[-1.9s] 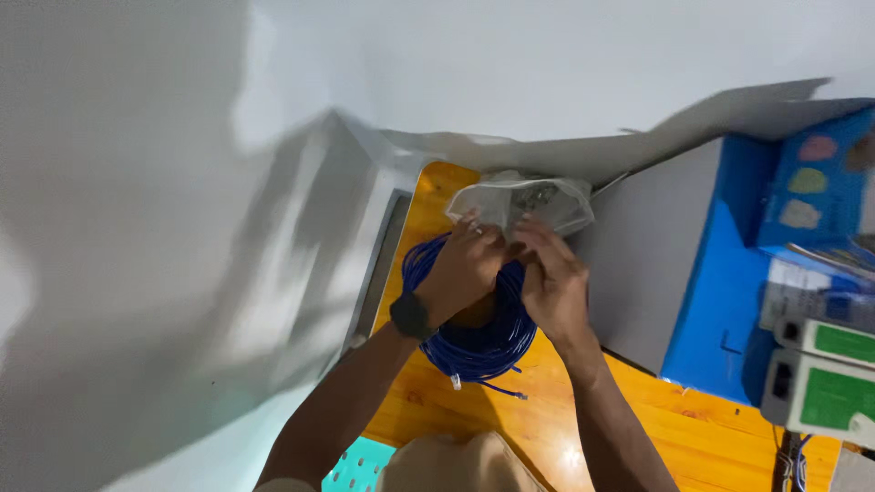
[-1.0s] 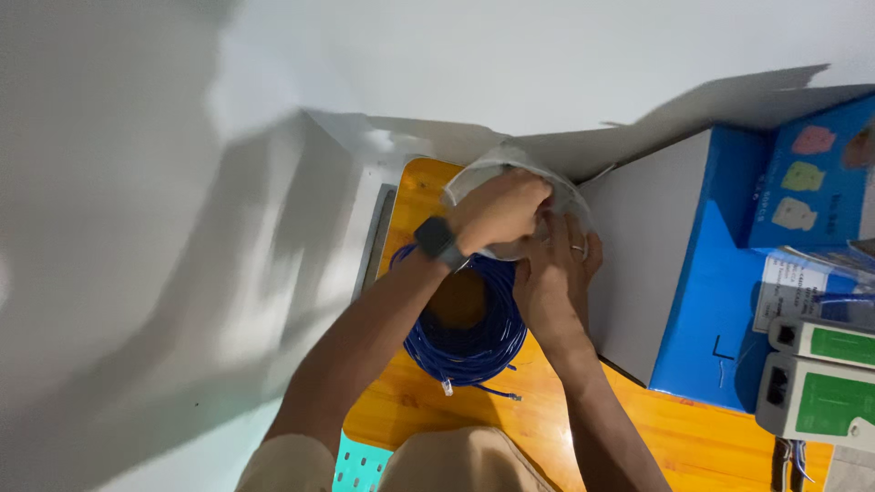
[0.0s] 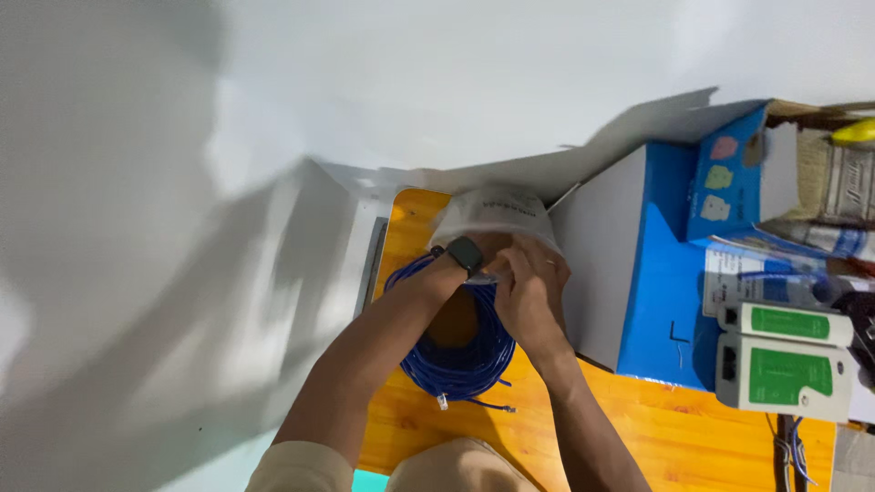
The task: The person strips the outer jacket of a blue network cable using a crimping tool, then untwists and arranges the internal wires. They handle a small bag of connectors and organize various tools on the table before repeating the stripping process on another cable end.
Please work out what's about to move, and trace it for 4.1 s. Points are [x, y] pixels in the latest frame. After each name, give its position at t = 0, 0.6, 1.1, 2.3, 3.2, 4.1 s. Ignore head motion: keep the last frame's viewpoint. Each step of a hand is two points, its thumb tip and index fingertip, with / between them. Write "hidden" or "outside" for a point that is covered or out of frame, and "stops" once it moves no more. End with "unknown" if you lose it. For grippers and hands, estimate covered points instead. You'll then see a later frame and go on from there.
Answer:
clear plastic bag: [496, 221] [499, 200] stops
handful of clear connectors: hidden [510, 250] [525, 318] outside outside hidden
left hand: [516, 238]/[516, 234] [511, 247]/[521, 248] [479, 284]/[526, 285] outside outside outside
right hand: [510, 271]/[503, 259] [565, 264]/[541, 246] [590, 303]/[561, 278] outside outside outside

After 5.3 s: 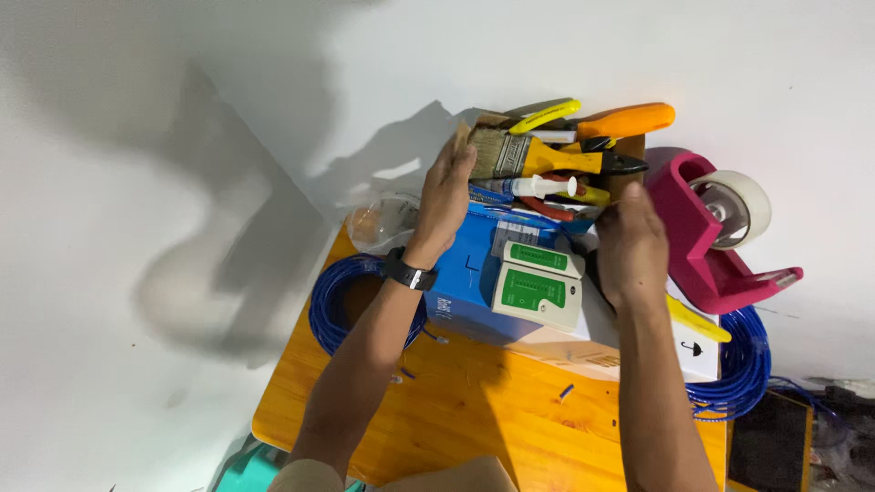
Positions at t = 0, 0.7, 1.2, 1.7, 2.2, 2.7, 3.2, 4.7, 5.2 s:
wide yellow paintbrush: [536, 157] [552, 158] [576, 105] [555, 117] [556, 137] [556, 137] [550, 156] [477, 60] [462, 51]
white syringe: [530, 187] [530, 187] [530, 187] [530, 187] [531, 179] [612, 58] [709, 69] hidden [606, 161]
white marker pen: [550, 137] [550, 137] [550, 137] [550, 137] [550, 137] [550, 137] [550, 137] [550, 137] [569, 117]
left hand: [465, 145]/[460, 133] [551, 164]/[563, 142] [533, 110]/[549, 73] [518, 115]/[518, 91] [517, 182]/[522, 150] [593, 80]/[596, 64] [625, 138]/[638, 92] [497, 37]/outside [477, 20]/outside
right hand: [635, 186]/[609, 169] [588, 193]/[594, 152] [656, 99]/[658, 91] [632, 112]/[640, 96] [567, 189]/[571, 152] [623, 53]/outside [734, 31]/outside [563, 107]/[566, 104] [610, 127]/[604, 112]

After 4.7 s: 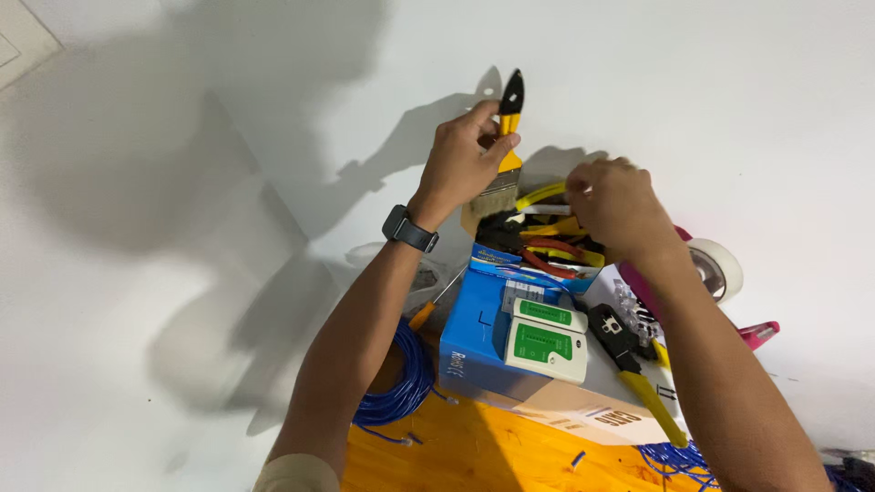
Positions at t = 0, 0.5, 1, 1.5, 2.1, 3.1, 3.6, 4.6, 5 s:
wide yellow paintbrush: [505, 153] [495, 147] [472, 133] [487, 144] [479, 152] [477, 161] [499, 131] [504, 167] [504, 176]
white marker pen: [544, 210] [567, 196] [530, 158] [524, 169] hidden hidden hidden hidden hidden
red-handled pliers: [536, 251] [536, 251] [536, 251] [536, 251] [535, 250] [508, 193] hidden hidden [520, 156]
yellow-handled pliers: [536, 197] [536, 197] [536, 197] [536, 197] [536, 197] [536, 197] [536, 197] [563, 155] [537, 170]
left hand: [517, 136]/[511, 107] [503, 124]/[491, 96] [477, 112]/[460, 83] [493, 125]/[477, 97] [492, 135]/[481, 101] [490, 141]/[477, 110] [507, 109]/[495, 75] [515, 142]/[506, 125] [509, 159]/[494, 127]
right hand: [570, 188]/[572, 186] [608, 205]/[602, 193] [542, 138]/[561, 118] [524, 163]/[526, 146] [549, 284]/[552, 232] [504, 166]/[512, 169] [571, 173]/[568, 159] [580, 136]/[573, 119] [529, 163]/[516, 140]

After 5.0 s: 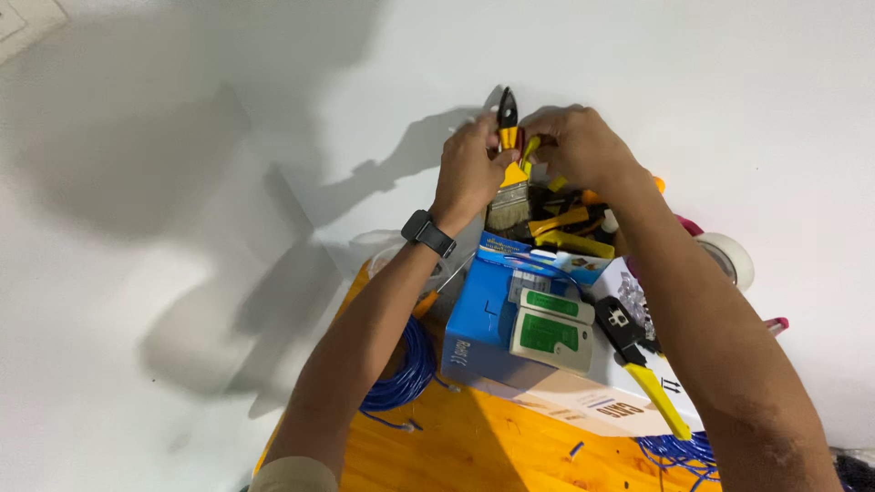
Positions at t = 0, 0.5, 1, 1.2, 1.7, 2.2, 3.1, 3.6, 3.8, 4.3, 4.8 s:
wide yellow paintbrush: [510, 169] [516, 129] [520, 158] [520, 158] [520, 158] [520, 158] [520, 158] [520, 158] [520, 158] [507, 172] [502, 177]
yellow-handled pliers: [543, 164] [572, 172] stops
narrow yellow paintbrush: [558, 221] [558, 221] [574, 204] [580, 197] [553, 180] [577, 189] [573, 200] stops
yellow utility knife: [576, 245] [576, 245] [590, 245] [587, 241] [581, 225] [585, 214] [596, 203] [575, 241] stops
large orange screwdriver: [622, 191] [622, 191] [622, 191] [622, 191] [622, 191] [622, 191] [622, 191] [622, 191] [637, 199] [699, 133] [538, 128]
left hand: [515, 153]/[500, 120] [556, 176]/[545, 152] [571, 227]/[569, 210] [572, 201]/[571, 187] [539, 183]/[537, 131] [558, 214]/[555, 153] [580, 212]/[578, 197] [563, 228]/[566, 226] [552, 196]/[558, 190] [494, 152]/[475, 124] [533, 163]/[527, 135]
right hand: [535, 157]/[522, 133] [611, 162]/[608, 151] [585, 255]/[583, 238] [590, 249]/[584, 239] [599, 220]/[599, 211] [593, 206]/[596, 199] [593, 249]/[573, 244] [645, 216]/[638, 204] [642, 194]/[658, 190] [729, 108]/[736, 95] [550, 99]/[545, 78]

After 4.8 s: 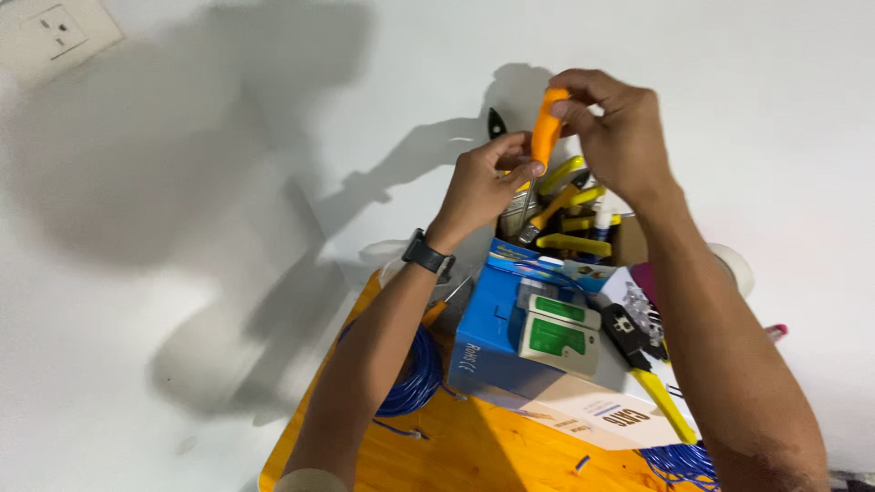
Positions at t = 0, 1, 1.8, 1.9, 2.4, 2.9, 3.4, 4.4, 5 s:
wide yellow paintbrush: [511, 178] [523, 180] [512, 167] [515, 170] [507, 164] [518, 139] [523, 130] [501, 137] [501, 137]
white syringe: [602, 219] [602, 219] [602, 219] [602, 219] [602, 219] [602, 219] [602, 219] [581, 215] [578, 208]
narrow yellow paintbrush: [552, 209] [562, 216] [530, 194] [532, 192] [530, 187] [536, 199] [533, 205] [557, 164] [557, 164]
yellow utility knife: [574, 245] [574, 245] [574, 245] [574, 245] [578, 222] [563, 200] [558, 179] [568, 159] [568, 159]
large orange screwdriver: [547, 130] [518, 127] [523, 134] [523, 133] [516, 134] [528, 144] [538, 140] [520, 137] [520, 137]
left hand: [541, 167]/[535, 140] [526, 164]/[512, 145] [522, 171]/[512, 158] [524, 165]/[511, 150] [528, 170]/[492, 135] [539, 174]/[489, 117] [536, 174]/[509, 128] [514, 159]/[502, 141] [569, 199]/[578, 187]
right hand: [558, 105]/[554, 85] [590, 209]/[584, 193] [544, 180]/[541, 159] [565, 192]/[568, 179] [595, 228]/[593, 217] [580, 178]/[583, 180] [566, 151]/[569, 135] [578, 226]/[585, 199] [578, 212]/[582, 201]

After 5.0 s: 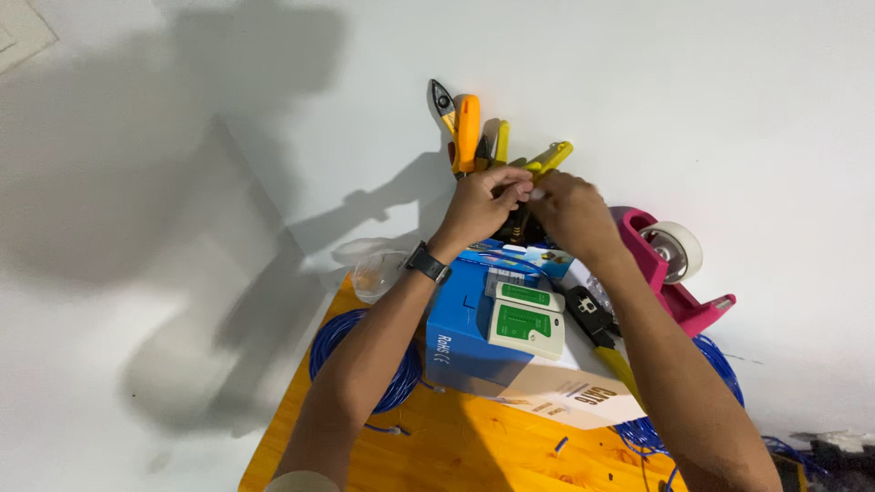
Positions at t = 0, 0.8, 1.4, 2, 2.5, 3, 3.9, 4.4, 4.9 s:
wide yellow paintbrush: [454, 133] [454, 133] [454, 133] [451, 158] [418, 114] [482, 172] [502, 185] stops
white syringe: [532, 195] [483, 192] [499, 191] [515, 190] stops
small orange and black cutters: hidden [516, 208] [603, 185] [535, 188] [525, 215] [538, 207] hidden hidden hidden
left hand: [523, 187]/[531, 174] [497, 205]/[492, 151] [516, 194]/[521, 165] [433, 145]/[435, 142] [385, 100]/[384, 78] [481, 138]/[481, 119] [595, 319]/[599, 304] outside/[740, 490] [753, 478]/[762, 451]
right hand: [531, 200]/[535, 188] [508, 217]/[532, 214] [605, 173]/[616, 188] [545, 186]/[548, 180] [534, 202]/[534, 188] [540, 193]/[536, 190] [669, 314]/[668, 303] [767, 453]/[769, 444] [747, 482]/[760, 472]

